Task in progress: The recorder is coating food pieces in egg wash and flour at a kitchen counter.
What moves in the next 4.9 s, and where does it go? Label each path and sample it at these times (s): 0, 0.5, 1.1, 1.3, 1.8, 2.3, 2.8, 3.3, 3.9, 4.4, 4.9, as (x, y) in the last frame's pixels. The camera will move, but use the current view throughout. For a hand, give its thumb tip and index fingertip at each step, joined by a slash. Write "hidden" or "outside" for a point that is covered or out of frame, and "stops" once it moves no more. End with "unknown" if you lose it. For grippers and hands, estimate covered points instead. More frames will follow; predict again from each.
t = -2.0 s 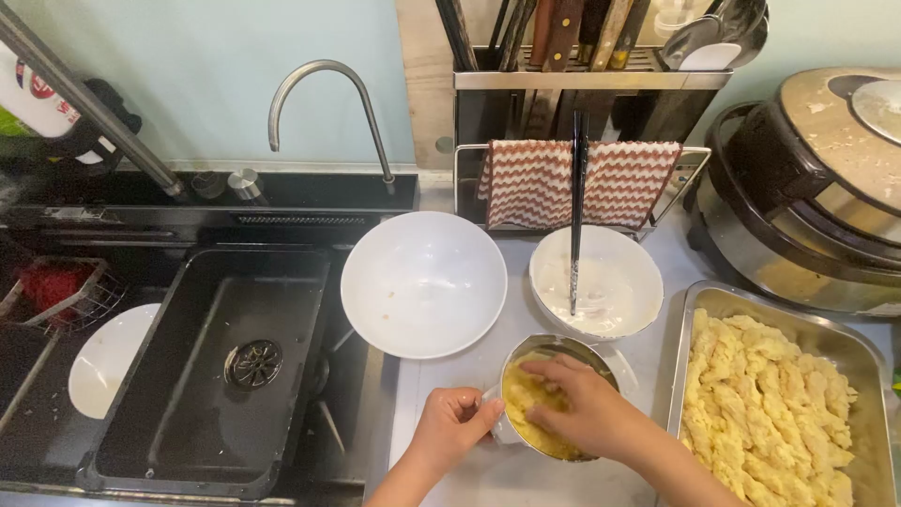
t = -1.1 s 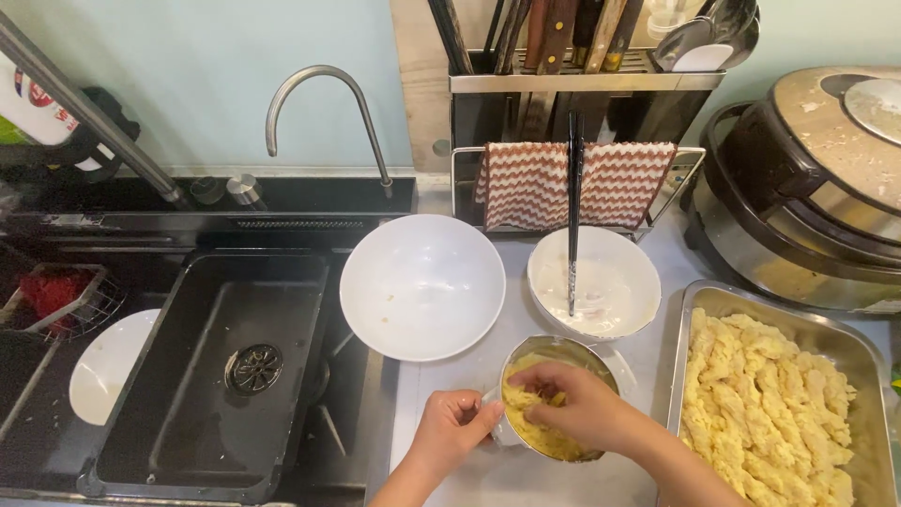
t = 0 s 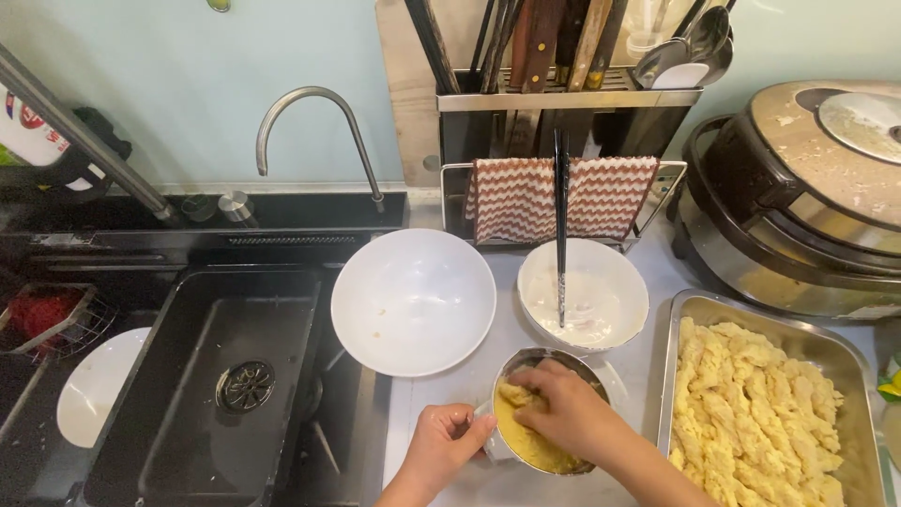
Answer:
pair of black chopsticks: (560, 228) (560, 228) (560, 228) (560, 228) (560, 228) (616, 241) (673, 308) (713, 289) (782, 289) (782, 293) (697, 313)
chicken strip: (521, 397) (519, 403) (668, 352) (814, 352) hidden hidden hidden hidden hidden hidden (828, 362)
chicken strip: hidden hidden hidden hidden hidden hidden hidden (558, 294) (604, 270) stops
right hand: (520, 415)/(511, 377) (524, 410)/(510, 397) (652, 358)/(642, 337) (796, 346)/(812, 328) (702, 273)/(687, 266) (579, 231)/(591, 262) (632, 317)/(628, 315) (749, 248)/(704, 284) (825, 244)/(759, 280) (815, 254)/(759, 284) (662, 299)/(656, 305)

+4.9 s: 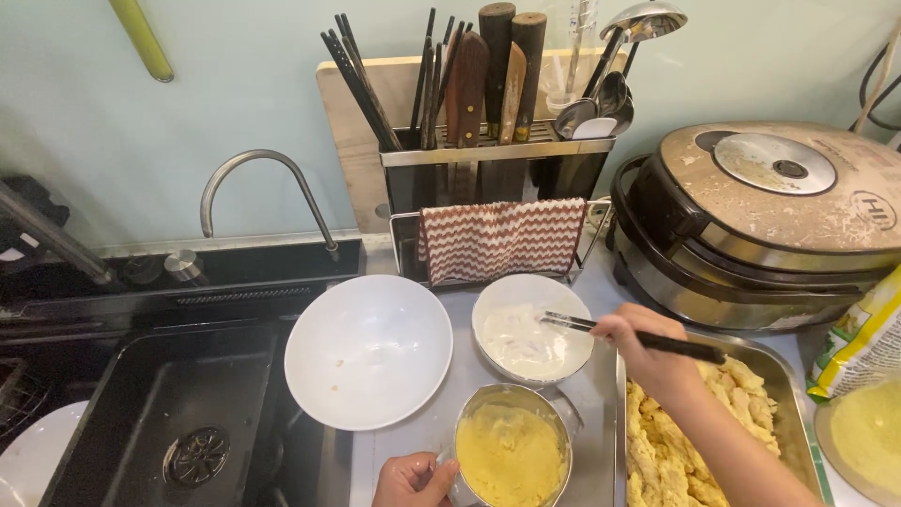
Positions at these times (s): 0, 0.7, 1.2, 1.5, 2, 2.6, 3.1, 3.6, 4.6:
pair of black chopsticks: (633, 338) (711, 319) (713, 317) (714, 318) (711, 318) (713, 312) (687, 345) (636, 323) (507, 267)
chicken strip: (554, 308) (559, 304) (571, 310) (570, 315) (566, 310) (565, 305) (532, 376) (499, 448) hidden
left hand: (452, 465)/(451, 486) (453, 463)/(453, 483) (453, 458)/(451, 484) (456, 460)/(449, 489) (457, 465)/(448, 492) (456, 459)/(449, 485) (458, 460)/(446, 491) (457, 461)/(438, 493) (453, 458)/(432, 490)
right hand: (601, 327)/(598, 332) (747, 283)/(697, 312) (734, 278)/(686, 313) (730, 276)/(685, 311) (730, 274)/(682, 311) (734, 272)/(687, 308) (721, 293)/(683, 340) (603, 308)/(597, 332) (498, 460)/(491, 454)

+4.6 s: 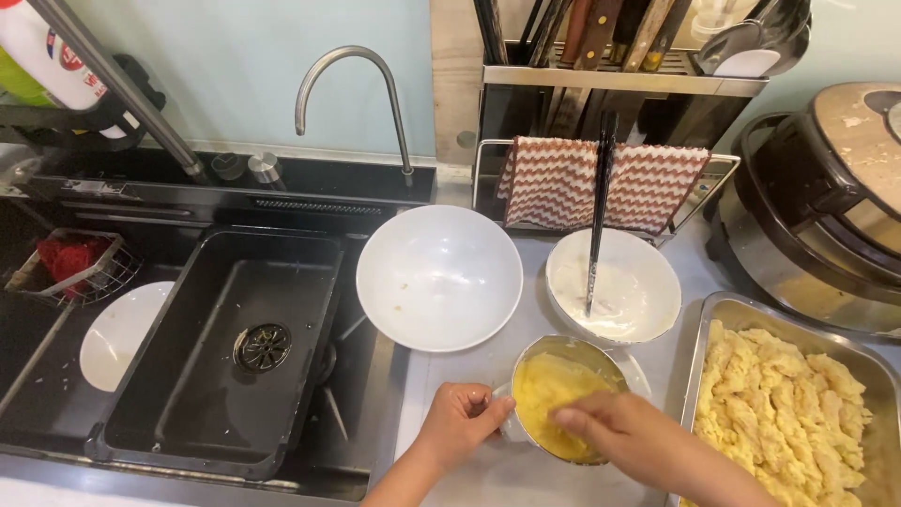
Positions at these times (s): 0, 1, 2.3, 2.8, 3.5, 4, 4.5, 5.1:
right hand: (563, 415)/(551, 408) (544, 425)/(537, 372) (540, 408)/(535, 364) (538, 411)/(526, 387) (538, 414)/(527, 372) (547, 407)/(531, 375) (545, 409)/(534, 362) (550, 408)/(540, 380)

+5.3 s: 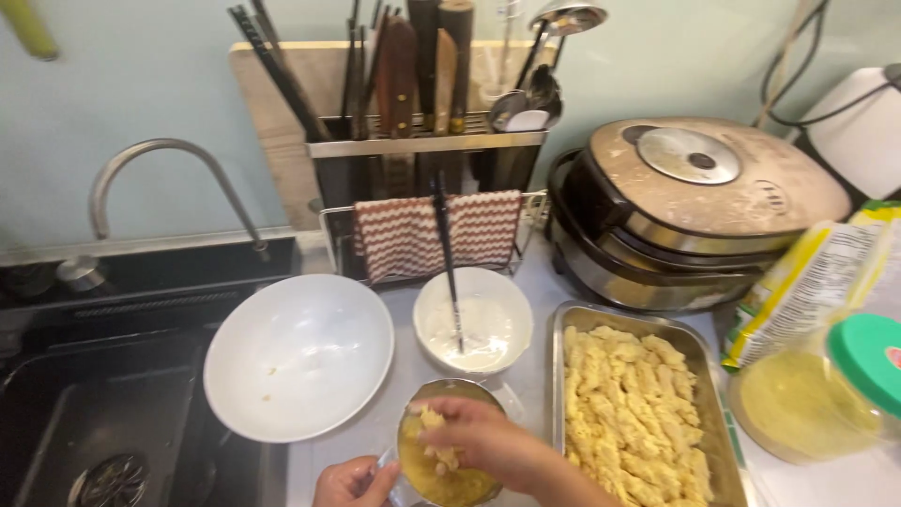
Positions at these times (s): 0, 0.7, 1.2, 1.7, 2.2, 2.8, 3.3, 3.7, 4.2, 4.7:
pair of black chopsticks: (448, 261) (448, 261) (448, 261) (530, 274) (564, 307) (588, 299) (600, 298) (577, 301) (623, 297) (636, 302)
chicken strip: (436, 435) (586, 334) (579, 334) (571, 334) stops
chicken strip: hidden hidden hidden hidden hidden (463, 324) (472, 322) (466, 320) (498, 304) (502, 305)
right hand: (436, 426)/(414, 410) (610, 310)/(608, 307) (482, 271)/(485, 267) (492, 262)/(500, 290) (520, 310)/(518, 313) (596, 262)/(567, 295) (569, 279)/(563, 291) (572, 268)/(551, 299) (634, 259)/(601, 290) (647, 263)/(611, 295)

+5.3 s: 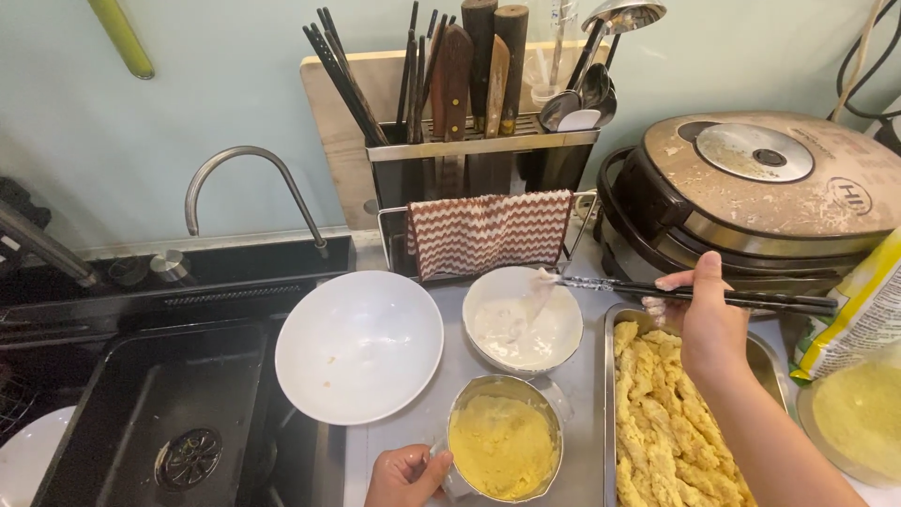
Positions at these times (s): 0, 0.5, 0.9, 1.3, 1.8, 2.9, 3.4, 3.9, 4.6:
pair of black chopsticks: (693, 293) (697, 301) (664, 336) (612, 359) (509, 251) (495, 258) stops
chicken strip: (538, 293) (556, 303) (515, 377) (479, 439) (479, 439) (476, 442) (475, 439) (474, 436) hidden
left hand: (446, 455)/(444, 479) (447, 452)/(442, 481) (448, 453)/(432, 485) (446, 455)/(421, 488) (443, 455)/(418, 488) (440, 454)/(413, 486) (439, 454)/(419, 485) stops
right hand: (718, 255)/(672, 286) (709, 261)/(667, 295) (686, 288)/(654, 329) (576, 349)/(569, 365) (494, 254)/(508, 274) (477, 459)/(461, 425) (471, 460)/(460, 411) (467, 463)/(453, 430) (472, 462)/(458, 419)

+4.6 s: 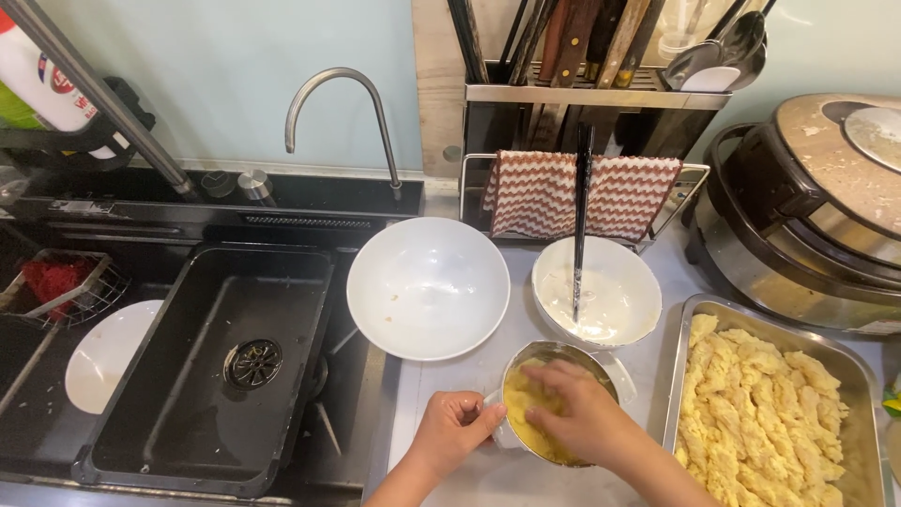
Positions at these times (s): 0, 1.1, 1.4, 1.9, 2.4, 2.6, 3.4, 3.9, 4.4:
chicken strip: hidden (522, 393) (527, 393) (528, 389) (541, 395) (625, 366) hidden hidden hidden
left hand: (502, 409)/(478, 434) (500, 408)/(478, 435) (501, 408)/(480, 433) (505, 409)/(482, 436) (490, 415)/(476, 434) (483, 412)/(478, 429) (508, 410)/(491, 435) stops
right hand: (531, 422)/(519, 379) (533, 411)/(520, 375) (530, 411)/(521, 363) (540, 404)/(529, 379) (544, 410)/(531, 391) (619, 377)/(604, 356) (541, 435)/(528, 403) (571, 396)/(551, 388) (543, 397)/(548, 389)

